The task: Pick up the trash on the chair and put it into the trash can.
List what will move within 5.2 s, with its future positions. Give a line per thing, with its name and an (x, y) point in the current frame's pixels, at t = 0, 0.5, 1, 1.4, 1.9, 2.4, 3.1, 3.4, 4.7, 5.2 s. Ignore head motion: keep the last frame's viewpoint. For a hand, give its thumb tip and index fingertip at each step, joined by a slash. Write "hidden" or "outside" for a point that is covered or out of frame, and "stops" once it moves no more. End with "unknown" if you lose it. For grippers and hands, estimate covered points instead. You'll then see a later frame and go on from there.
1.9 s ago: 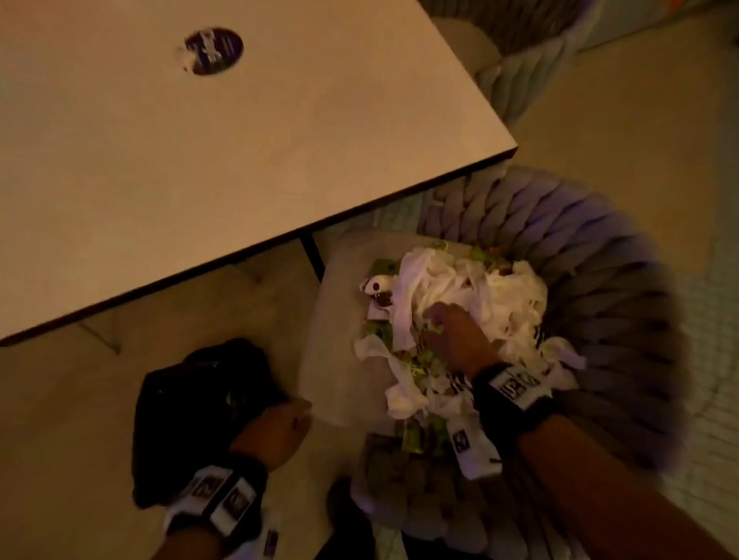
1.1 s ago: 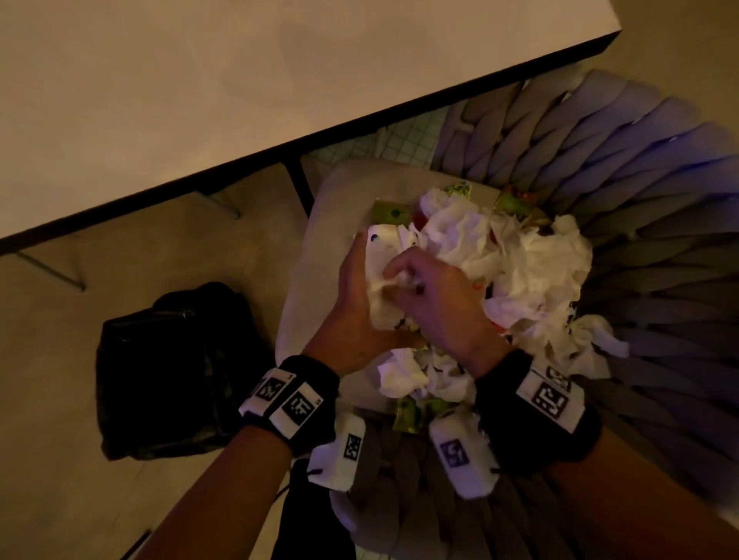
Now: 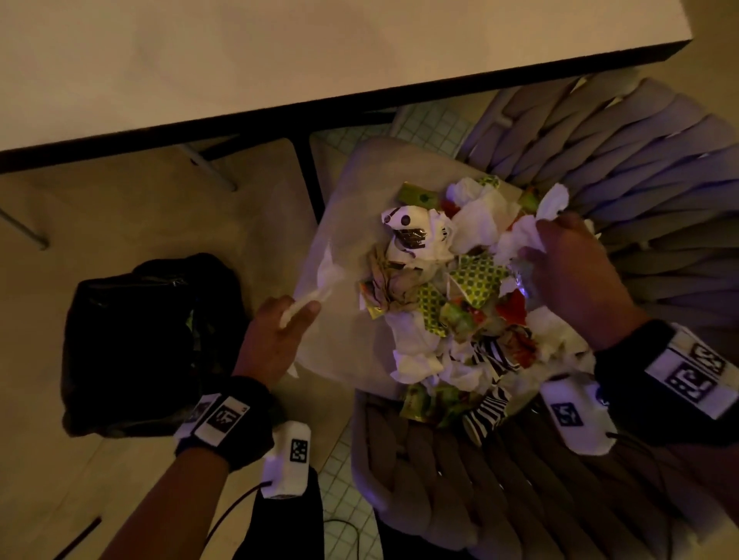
long white tissue strip: (314, 291) (211, 348) (105, 378) (133, 362) (173, 348) (173, 348) (173, 348) (173, 348) (173, 348) hidden
bunch of white tissue and colorful wrapper: (535, 229) (273, 279) (135, 359) (140, 360) hidden hidden hidden hidden hidden hidden
crumpled brown paper: (390, 283) (390, 283) (390, 283) (390, 283) (390, 283) (379, 282) (305, 288) (247, 300) (103, 375) (124, 351)
green wrapper with white paper scrap: hidden hidden hidden hidden hidden hidden (391, 273) (373, 288) (161, 366) hidden
left hand: (314, 304)/(309, 317) (194, 326)/(160, 314) (74, 379)/(44, 364) (117, 386)/(94, 357) (156, 372)/(156, 343) (316, 317)/(318, 284) (324, 280)/(334, 277) (264, 304)/(268, 311) (109, 367)/(116, 371) (111, 373)/(110, 371)
right hand: (525, 267)/(536, 252) (262, 267)/(261, 262) (130, 356)/(137, 356) (135, 360)/(151, 342) (161, 359)/(171, 350) (366, 297)/(379, 272) (328, 333)/(333, 289) (373, 318)/(371, 304) (164, 361)/(176, 355) (151, 357)/(174, 345)

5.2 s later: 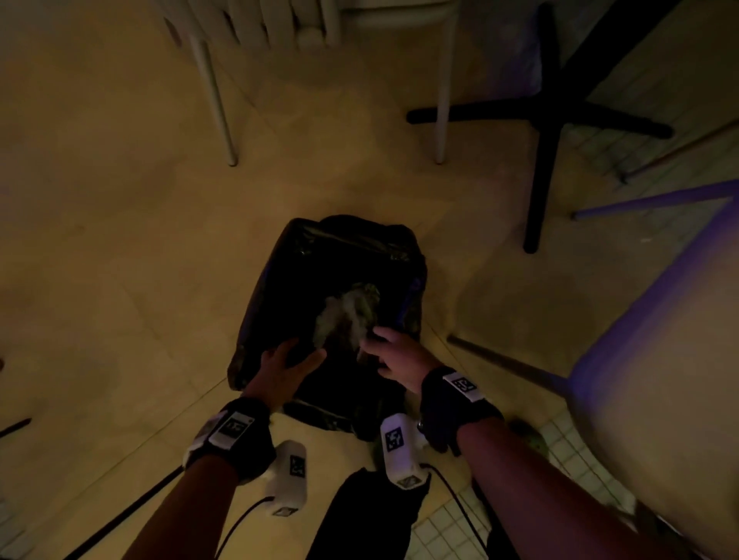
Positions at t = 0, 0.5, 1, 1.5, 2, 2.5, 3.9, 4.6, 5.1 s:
crumpled white paper with dark print: hidden outside outside outside outside (709, 357) (313, 342) (309, 331) (366, 345)
white card with wrapper: outside outside outside outside outside outside (568, 329) hidden hidden
left hand: (327, 350)/(299, 335) (524, 369)/(493, 331) outside outside outside (729, 388)/(706, 364) (354, 342)/(353, 336) (327, 350)/(284, 311) (454, 379)/(426, 329)
right hand: (359, 342)/(371, 331) outside outside outside outside outside (585, 334)/(561, 306) (350, 337)/(373, 319) (584, 379)/(571, 353)

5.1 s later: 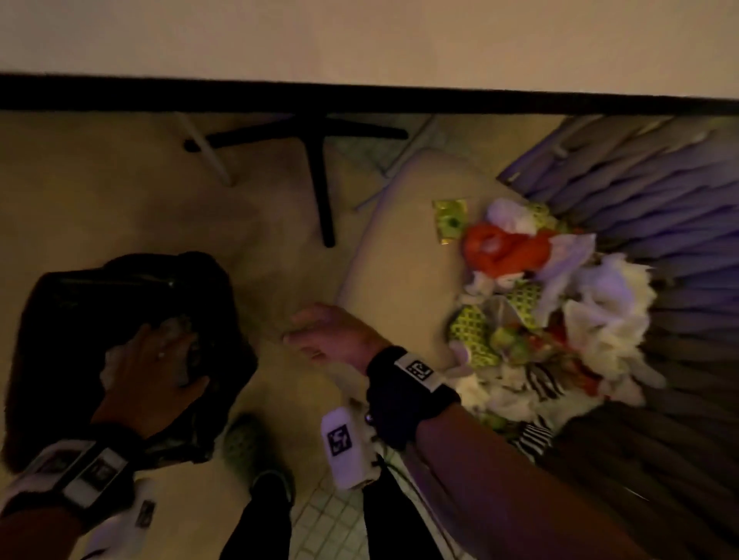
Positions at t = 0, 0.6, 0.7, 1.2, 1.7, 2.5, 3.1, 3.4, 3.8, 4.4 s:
crumpled white paper with dark print: (133, 375) (208, 365) (208, 365) (208, 365) (208, 365) hidden hidden hidden hidden hidden
flattened green patterned paper cup: (471, 335) (475, 337) (476, 337) (429, 322) (358, 336) (222, 370) (108, 396) (135, 386) stops
small crumpled white napkin: (468, 393) (468, 393) (468, 393) (468, 393) (448, 401) (307, 331) (155, 368) (145, 347) hidden hidden
left hand: (212, 375)/(196, 341) (456, 369)/(438, 325) (483, 370)/(466, 310) (466, 328)/(454, 289) (386, 335)/(378, 299) (233, 355)/(212, 334) (101, 392)/(75, 377) (128, 390)/(102, 368) (246, 332)/(233, 311) (406, 273)/(394, 238)
right hand: (285, 341)/(290, 324) (482, 340)/(466, 324) (497, 329)/(483, 311) (476, 367)/(469, 344) (448, 401)/(436, 364) (313, 345)/(308, 316) (142, 374)/(172, 353) (145, 385)/(173, 368) (386, 255)/(392, 237) (452, 231)/(446, 229)

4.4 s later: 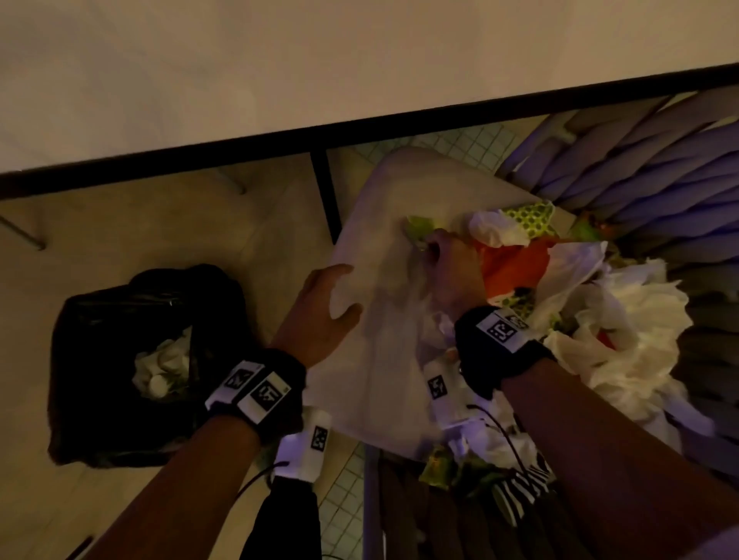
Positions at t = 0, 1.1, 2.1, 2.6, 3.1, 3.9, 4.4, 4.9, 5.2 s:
square green sachet: (420, 231) (387, 300) hidden hidden hidden hidden hidden hidden hidden
crumpled red napkin: (514, 264) (473, 267) (180, 368) (177, 393) (170, 395) stops
crumpled white tissue: hidden hidden (463, 288) (463, 288) (463, 288) (463, 288) (457, 281) (445, 268) (420, 267)
green patterned paper cup: (518, 305) (518, 305) (518, 305) (518, 305) (518, 305) (518, 305) (518, 305) (511, 328) (539, 323)
left hand: (360, 302)/(350, 262) (411, 298)/(411, 287) (164, 384)/(160, 385) (91, 409)/(102, 406) (123, 407)/(94, 379) (387, 395)/(388, 319) (443, 308)/(429, 265) (463, 293)/(459, 268) (423, 274)/(429, 253)
right hand: (423, 247)/(420, 243) (501, 257)/(490, 256) (157, 381)/(149, 375) (153, 397)/(154, 394) (149, 388)/(150, 367) (363, 376)/(381, 377) (483, 359)/(516, 289) (505, 355)/(527, 301) (528, 341)/(550, 290)

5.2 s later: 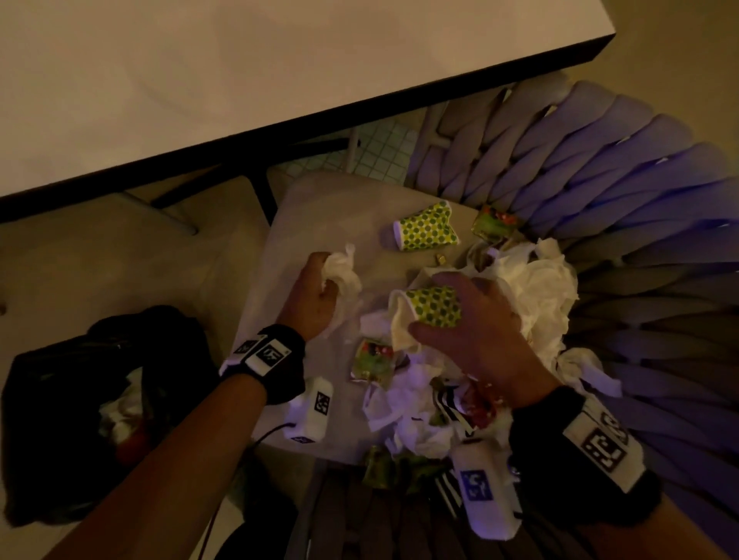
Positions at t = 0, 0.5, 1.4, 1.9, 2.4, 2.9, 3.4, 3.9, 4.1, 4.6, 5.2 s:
crumpled white tissue: (341, 277) (217, 341) (102, 436) (113, 419) stops
green patterned paper cup: (427, 311) (268, 335) (115, 441) (127, 431) (138, 421) (138, 421) (138, 421) (138, 421) (138, 421) (138, 421) hidden
crushed green patterned paper cup: (426, 229) (426, 229) (426, 229) (426, 229) (420, 228) (305, 341) (288, 376) (259, 398) (240, 408) (182, 427) (70, 485)
green and red snack wrapper: (373, 361) (373, 361) (373, 361) (373, 361) (373, 361) (373, 361) (373, 361) (361, 373) (367, 372) (257, 349) (64, 443)
left hand: (328, 282)/(335, 262) (177, 329)/(190, 316) (60, 463)/(22, 451) (132, 399)/(114, 370) (278, 327)/(269, 290) (323, 314)/(310, 287) (302, 362)/(290, 323) (267, 389)/(256, 348) (243, 399)/(231, 359) (164, 420)/(152, 384) (19, 480)/(15, 478)
right hand: (405, 328)/(427, 278) (240, 327)/(255, 316) (72, 431)/(110, 429) (180, 339)/(186, 328) (386, 237)/(423, 212) (304, 393)/(303, 300) (390, 324)/(382, 311) (363, 387)/(359, 348) (373, 377)/(368, 353) (265, 352)/(271, 337) (66, 436)/(71, 431)

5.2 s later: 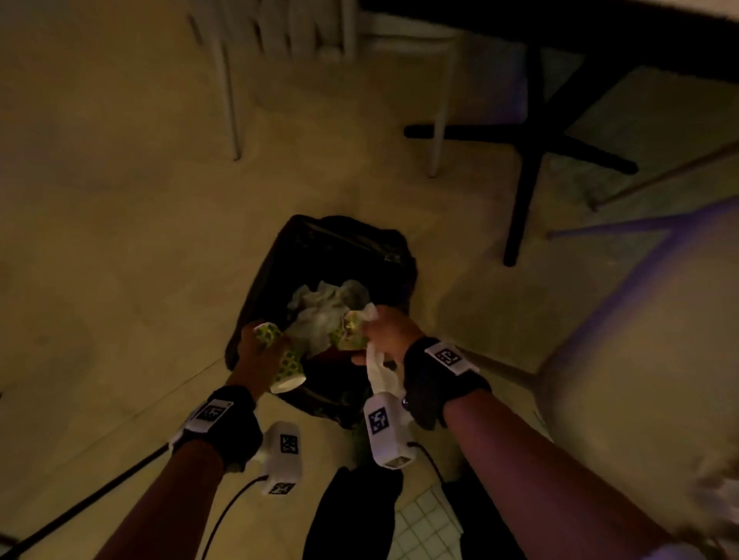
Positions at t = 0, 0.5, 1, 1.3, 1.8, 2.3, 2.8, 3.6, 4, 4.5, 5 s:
crushed green patterned paper cup: (281, 357) (302, 315) (302, 315) (302, 315) (302, 315) (302, 315) (302, 315) (302, 315) (302, 315) hidden hidden
green and red snack wrapper: (352, 329) (354, 283) hidden hidden hidden hidden hidden hidden hidden hidden hidden
wad of white tissues: outside outside outside outside outside outside outside outside (469, 320) (326, 302) (329, 301)
left hand: (292, 338)/(268, 329) (287, 336)/(262, 315) (513, 348)/(499, 334) outside/(712, 383) outside outside outside outside (474, 321)/(461, 308) (311, 321)/(300, 289) (326, 347)/(318, 294)
right hand: (359, 324)/(351, 319) (345, 311)/(362, 303) (638, 359)/(606, 342) outside outside outside outside outside (483, 328)/(474, 312) (338, 319)/(348, 308) (352, 320)/(361, 301)

